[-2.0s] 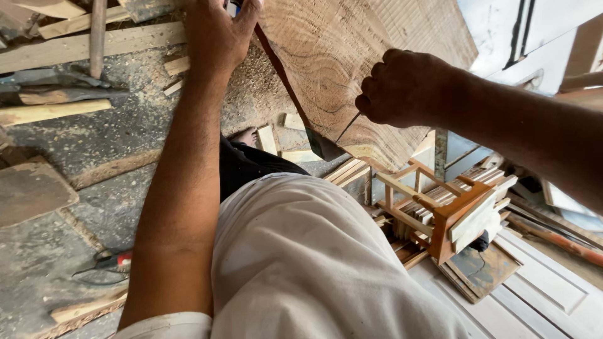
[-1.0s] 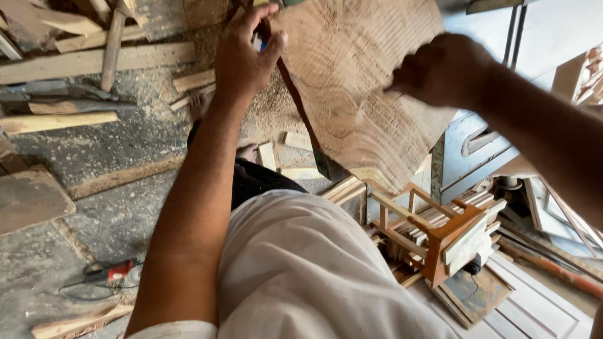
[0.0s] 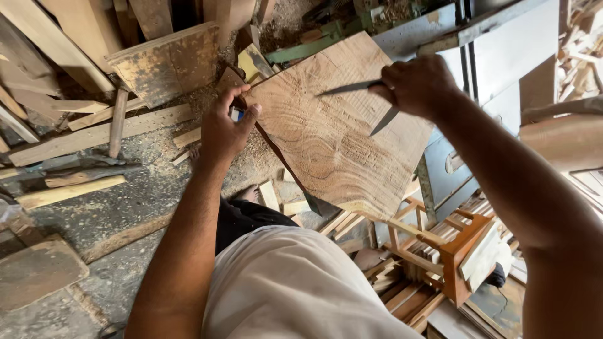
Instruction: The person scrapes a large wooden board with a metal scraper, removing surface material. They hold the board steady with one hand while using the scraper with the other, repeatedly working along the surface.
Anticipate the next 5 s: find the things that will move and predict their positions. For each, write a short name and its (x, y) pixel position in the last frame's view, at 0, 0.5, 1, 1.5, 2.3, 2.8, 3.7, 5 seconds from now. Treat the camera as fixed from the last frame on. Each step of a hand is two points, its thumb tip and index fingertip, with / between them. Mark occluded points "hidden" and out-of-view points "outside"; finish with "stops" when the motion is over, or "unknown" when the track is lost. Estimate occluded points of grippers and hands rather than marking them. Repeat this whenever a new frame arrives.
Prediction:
dark metal dividers: (375, 89) (400, 81) (411, 133) (395, 156) (394, 198) (391, 197) (398, 190) (374, 155)
white and blue tape measure with wrist strap: (236, 113) (235, 118) (291, 126) (336, 133) (338, 131) hidden hidden hidden
left hand: (258, 104)/(245, 87) (257, 110)/(244, 94) (319, 139)/(319, 129) (359, 152)/(364, 143) (359, 150)/(354, 147) (362, 138)/(362, 146) (354, 140)/(354, 138) (332, 134)/(335, 130)
right hand: (372, 88)/(392, 78) (392, 82)/(413, 90) (416, 102)/(424, 106) (422, 151)/(416, 151) (393, 193)/(395, 193) (369, 204)/(365, 209) (373, 205)/(369, 203) (394, 157)/(375, 174)

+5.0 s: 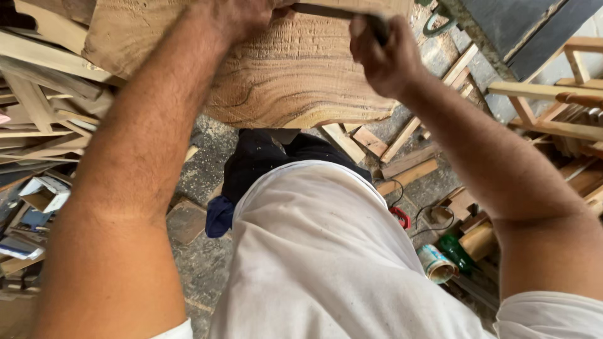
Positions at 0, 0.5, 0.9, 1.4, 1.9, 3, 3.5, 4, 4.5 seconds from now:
dark metal dividers: (353, 15) (371, 12) (370, 14) outside outside outside outside outside outside
white and blue tape measure with wrist strap: hidden hidden hidden hidden (210, 25) (223, 27) (247, 31) (285, 26) (218, 26)
left hand: (287, 16)/(294, 7) (284, 11)/(287, 4) (289, 19)/outside (296, 8)/outside (297, 12)/(281, 12) (297, 19)/(294, 5) (314, 28)/(304, 17) (339, 10)/(335, 1) (286, 16)/outside
right hand: (363, 5)/(358, 48) (385, 8)/(367, 50) (375, 17)/(361, 61) outside/(367, 9) outside outside outside outside outside

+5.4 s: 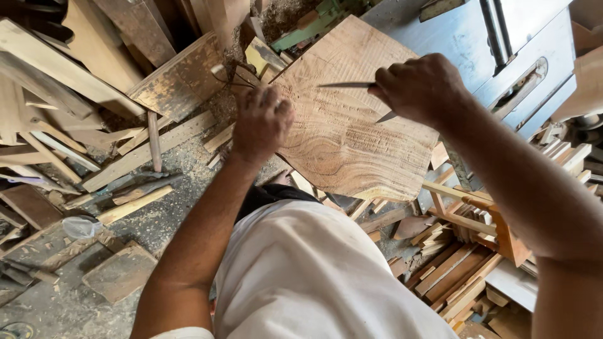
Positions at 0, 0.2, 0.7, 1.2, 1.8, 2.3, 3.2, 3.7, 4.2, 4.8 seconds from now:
dark metal dividers: (364, 86) (355, 95) (412, 94) (424, 97) (429, 107) (414, 100) (370, 108) (348, 161) (343, 163) (332, 130)
white and blue tape measure with wrist strap: (267, 95) (260, 91) (272, 97) (269, 101) (267, 95) (256, 95) (290, 150) (287, 159) (284, 168) (288, 168)
left hand: (291, 110)/(283, 104) (283, 93)/(268, 86) (284, 90)/(269, 83) (280, 91)/(266, 84) (275, 84)/(265, 80) (268, 85)/(259, 85) (308, 153)/(298, 145) (267, 153)/(255, 144) (294, 149)/(288, 134) (300, 153)/(293, 139)
right hand: (373, 95)/(396, 86) (370, 107)/(382, 87) (409, 69)/(373, 36) (410, 59)/(408, 36) (431, 69)/(430, 53) (421, 114)/(425, 96) (396, 116)/(375, 100) (372, 153)/(373, 140) (362, 141)/(358, 135) (355, 114)/(346, 100)

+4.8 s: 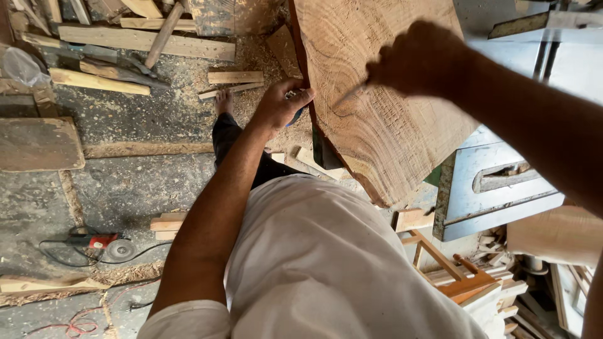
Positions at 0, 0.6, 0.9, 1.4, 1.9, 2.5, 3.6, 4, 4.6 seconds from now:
dark metal dividers: (358, 90) (391, 43) (390, 46) (428, 23) (456, 31) (451, 52) (475, 83) (406, 141) (432, 155)
white and blue tape measure with wrist strap: (294, 105) (291, 95) (294, 94) (296, 82) (299, 82) (307, 75) (310, 67) (311, 63) hidden
left hand: (318, 90)/(313, 86) (319, 95)/(314, 94) (317, 99)/(313, 99) (318, 101)/(313, 100) (315, 111)/(309, 112) (310, 117)/(308, 111) (306, 86)/(301, 91) (299, 83)/(298, 80) (350, 126)/(355, 101)
right hand: (389, 84)/(387, 67) (405, 54)/(430, 47) (389, 67)/(410, 55) (418, 29)/(445, 31) (437, 28)/(458, 40) (439, 48)/(456, 63) (474, 77)/(473, 94) (417, 161)/(391, 133) (405, 129)/(410, 121)

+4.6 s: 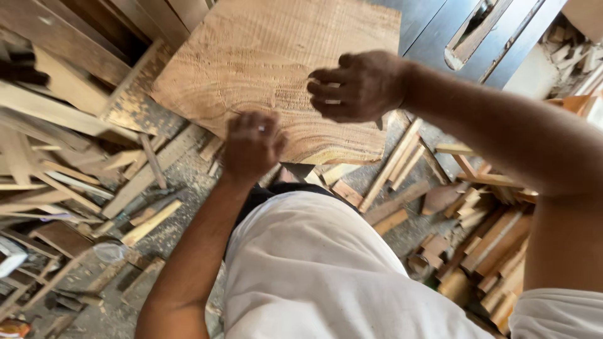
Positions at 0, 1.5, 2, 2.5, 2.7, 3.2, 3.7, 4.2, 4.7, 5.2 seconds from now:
dark metal dividers: (363, 104) (390, 86) (394, 99) (392, 119) (385, 109) (381, 128) (379, 128) (367, 142) (360, 143) (363, 135)
white and blue tape measure with wrist strap: hidden (271, 107) (272, 112) (268, 114) (271, 122) stops
left hand: (290, 133)/(276, 112) (332, 107)/(332, 90) (328, 110)/(329, 95) (324, 109)/(325, 97) (318, 104)/(318, 99) (311, 95)/(308, 100) (319, 95)/(331, 95) (310, 97)/(324, 103) (309, 100)/(319, 104) (310, 99)/(317, 101)
right hand: (324, 104)/(321, 95) (389, 64)/(386, 62) (392, 83)/(386, 76) (392, 103)/(391, 100) (390, 120)/(389, 120) (377, 129)/(373, 124) (354, 160)/(353, 159) (336, 170)/(334, 169) (327, 173)/(326, 171) (340, 160)/(338, 159)

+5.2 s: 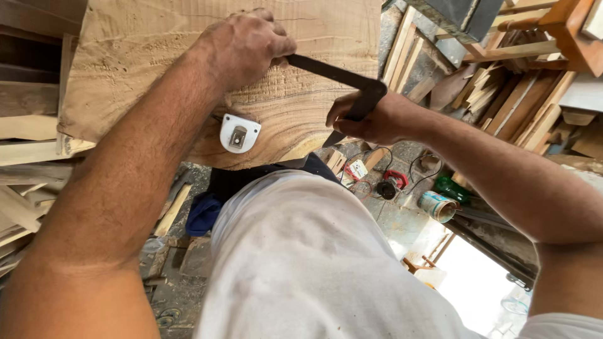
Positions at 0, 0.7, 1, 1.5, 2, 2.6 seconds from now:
dark metal dividers: (358, 82) (356, 54) (351, 15) outside outside outside
left hand: (279, 55)/(289, 53) (278, 47)/(278, 50) (271, 44)/(268, 52) (275, 41)/(271, 40) (251, 60)/(251, 75) outside
right hand: (338, 122)/(335, 119) (356, 91)/(341, 84) (359, 51)/(349, 50) (362, 23)/outside (352, 151)/(356, 143) (367, 113)/(366, 101)

